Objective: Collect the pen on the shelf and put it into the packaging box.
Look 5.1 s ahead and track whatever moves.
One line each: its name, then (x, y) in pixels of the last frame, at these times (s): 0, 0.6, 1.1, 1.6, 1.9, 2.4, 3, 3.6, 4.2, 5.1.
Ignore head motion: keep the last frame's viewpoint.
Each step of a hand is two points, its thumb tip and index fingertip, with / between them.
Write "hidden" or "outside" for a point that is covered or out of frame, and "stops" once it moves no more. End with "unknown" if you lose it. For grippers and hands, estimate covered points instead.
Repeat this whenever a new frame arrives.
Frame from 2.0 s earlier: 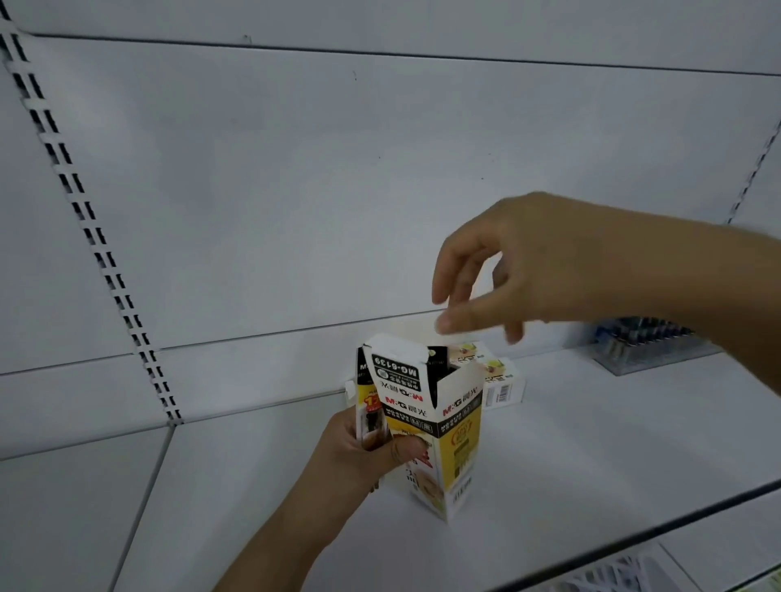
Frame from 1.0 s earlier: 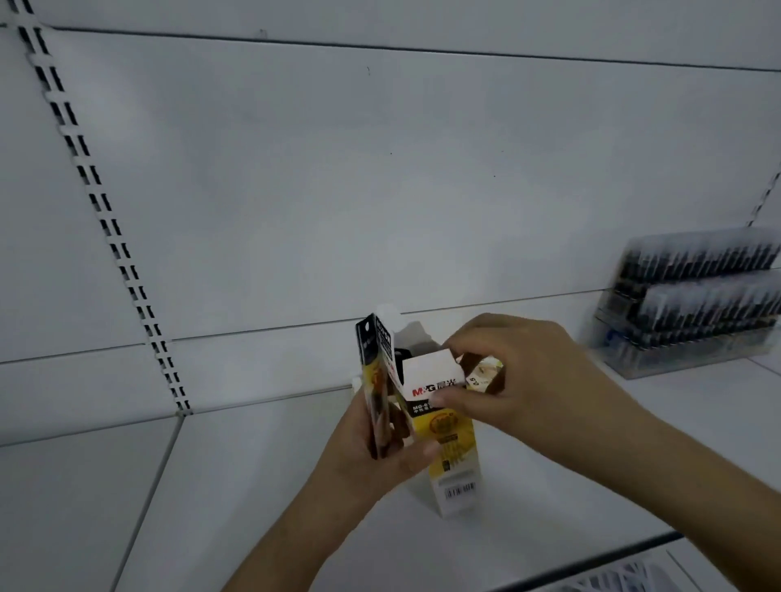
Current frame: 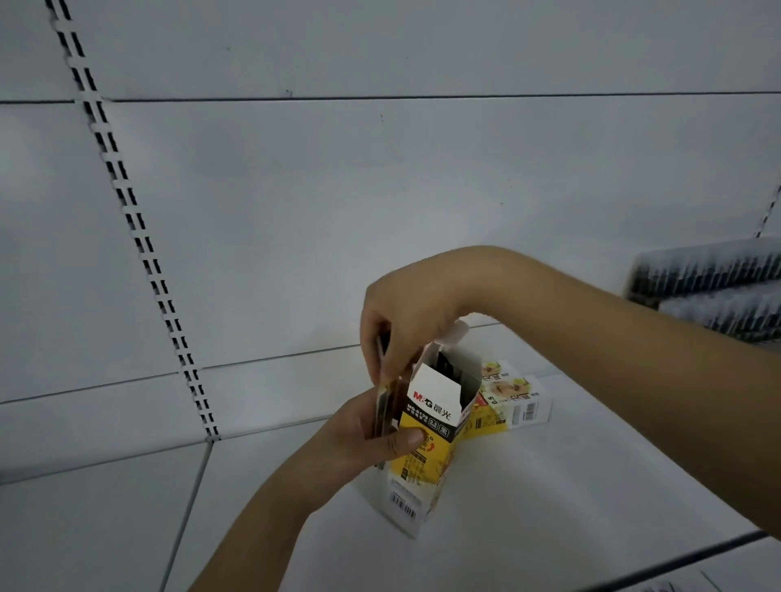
small bunch of packaged pens: (387, 400) (559, 309) (517, 276) (488, 262) (440, 252) (404, 312) (382, 270) (406, 274) (406, 308) (414, 323)
left hand: (428, 435)/(430, 402) (433, 446)/(413, 389) (421, 392)/(406, 348) (379, 359)/(423, 345) (383, 356)/(431, 351) (394, 361)/(425, 352) (407, 383)/(409, 351) (398, 386)/(404, 353) (396, 388)/(405, 358) (424, 419)/(412, 385)
right hand: (377, 380)/(373, 380) (567, 262)/(567, 265) (519, 247)/(522, 241) (508, 195)/(504, 202) (479, 173)/(472, 192) (397, 244)/(401, 238) (363, 255)/(376, 263) (389, 278)/(386, 267) (380, 308)/(401, 315) (395, 329)/(408, 342)

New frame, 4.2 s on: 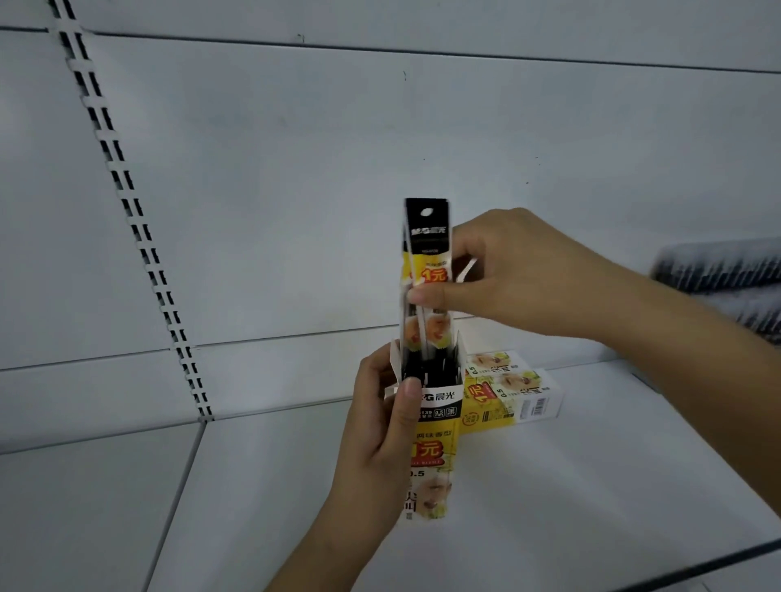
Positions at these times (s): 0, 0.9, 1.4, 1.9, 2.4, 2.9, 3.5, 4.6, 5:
small bunch of packaged pens: (428, 293) (434, 310) (422, 331) (421, 342) (430, 340) (430, 344) (447, 354) hidden hidden
left hand: (412, 381)/(421, 347) (439, 415)/(425, 376) (435, 414)/(420, 374) (439, 416)/(423, 375) (437, 419)/(426, 371) (437, 417)/(429, 369) (444, 420)/(434, 375) (444, 427)/(433, 373) (439, 425)/(434, 378)
right hand: (400, 292)/(422, 300) (413, 315)/(425, 330) (405, 322)/(410, 321) (417, 340)/(413, 338) (423, 341)/(427, 333) (415, 331)/(426, 338) (438, 346)/(455, 366) (427, 351)/(421, 369) (420, 352)/(432, 351)

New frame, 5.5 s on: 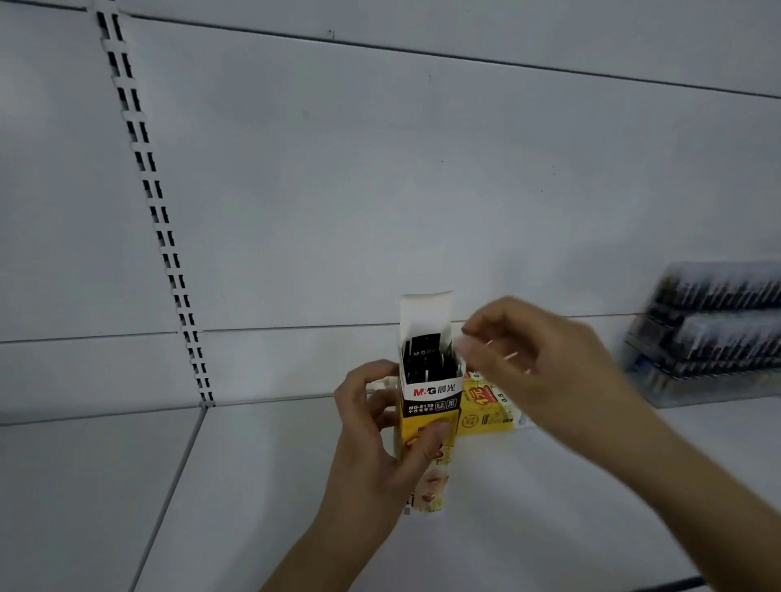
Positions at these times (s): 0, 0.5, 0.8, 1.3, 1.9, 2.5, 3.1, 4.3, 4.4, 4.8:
yellow and white pen box: (428, 437) (431, 443) (438, 444) (435, 447) (434, 447) (437, 444) (438, 442) (496, 453) stops
left hand: (448, 428)/(400, 366) (445, 416)/(422, 357) (427, 364)/(432, 355) (423, 366)/(410, 339) (417, 360)/(422, 347) (432, 376)/(441, 367) (455, 386)/(462, 370) (362, 505)/(369, 461) (301, 511)/(315, 465) outside
right hand: (458, 344)/(464, 339) (458, 385)/(438, 354) (460, 361)/(474, 295) (462, 351)/(433, 336) (463, 360)/(427, 344) (442, 396)/(441, 338) (381, 488)/(433, 392) (437, 401)/(432, 352) (341, 382)/(338, 333) outside

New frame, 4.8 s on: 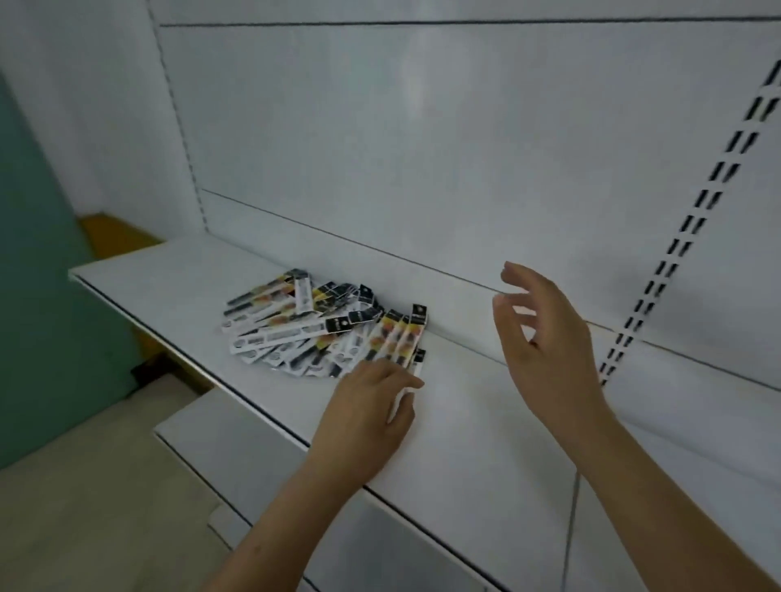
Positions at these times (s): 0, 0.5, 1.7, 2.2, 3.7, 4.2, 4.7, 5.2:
small bunch of packaged pens: (307, 330) (301, 311) (330, 261) (341, 276) outside outside outside outside
left hand: (408, 395)/(420, 386) (302, 335)/(299, 312) (342, 300)/(356, 298) (359, 337)/(356, 332) outside outside outside outside
right hand: (501, 299)/(503, 267) (385, 331)/(405, 327) (344, 284)/(352, 268) (341, 267)/(337, 267) outside outside outside outside

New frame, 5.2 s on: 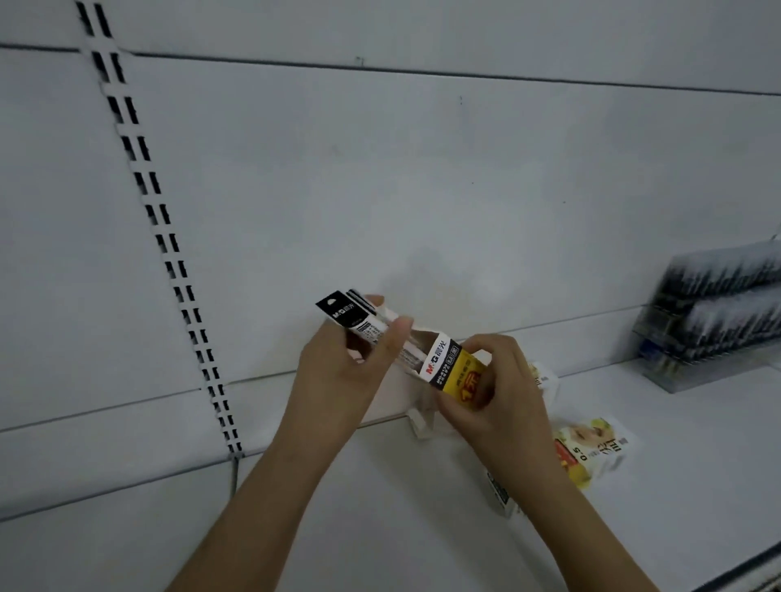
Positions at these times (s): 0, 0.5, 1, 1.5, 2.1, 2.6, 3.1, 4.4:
small bunch of packaged pens: (378, 330) (413, 364) hidden hidden hidden hidden hidden hidden
yellow and white pen box: (470, 377) (466, 387) (482, 396) (488, 396) hidden hidden hidden hidden
left hand: (406, 314)/(396, 303) (422, 367)/(425, 360) (427, 454)/(439, 417) (380, 489)/(378, 450) outside outside outside outside
right hand: (431, 390)/(457, 352) (426, 401)/(457, 363) (457, 418)/(446, 365) (442, 405)/(432, 390) outside outside outside outside

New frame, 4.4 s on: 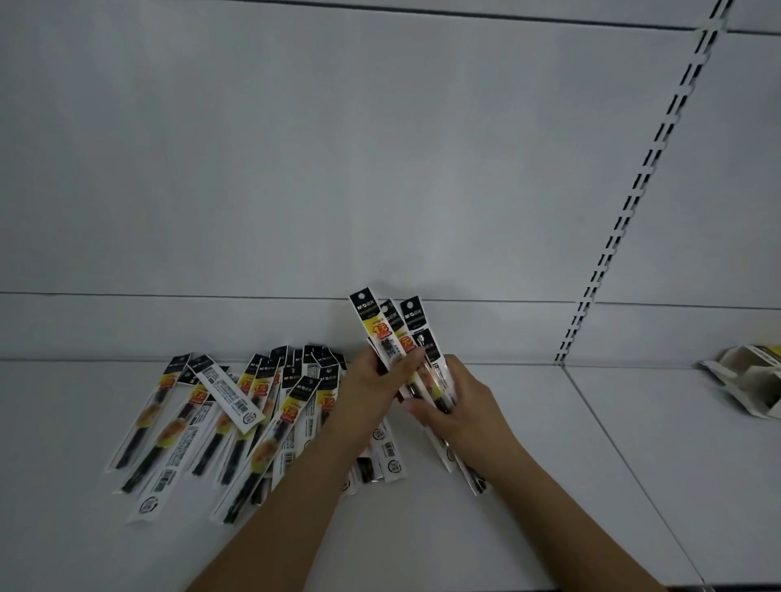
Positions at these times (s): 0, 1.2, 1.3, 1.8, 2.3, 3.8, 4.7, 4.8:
bunch of packaged pens: (405, 356) (401, 351) (414, 353) (468, 358) (468, 363) (442, 361) stops
left hand: (424, 346)/(419, 349) (431, 357)/(427, 373) (444, 364)/(443, 368) (475, 417)/(467, 381) (473, 410)/(460, 392) (463, 402)/(467, 388) (462, 410)/(455, 418) (463, 413)/(455, 416)
right hand: (406, 394)/(416, 366) (471, 360)/(460, 360) (472, 357)/(466, 360) (434, 371)/(454, 366) (448, 380)/(447, 368) (462, 371)/(469, 380) (504, 352)/(497, 365) (502, 351)/(499, 351)

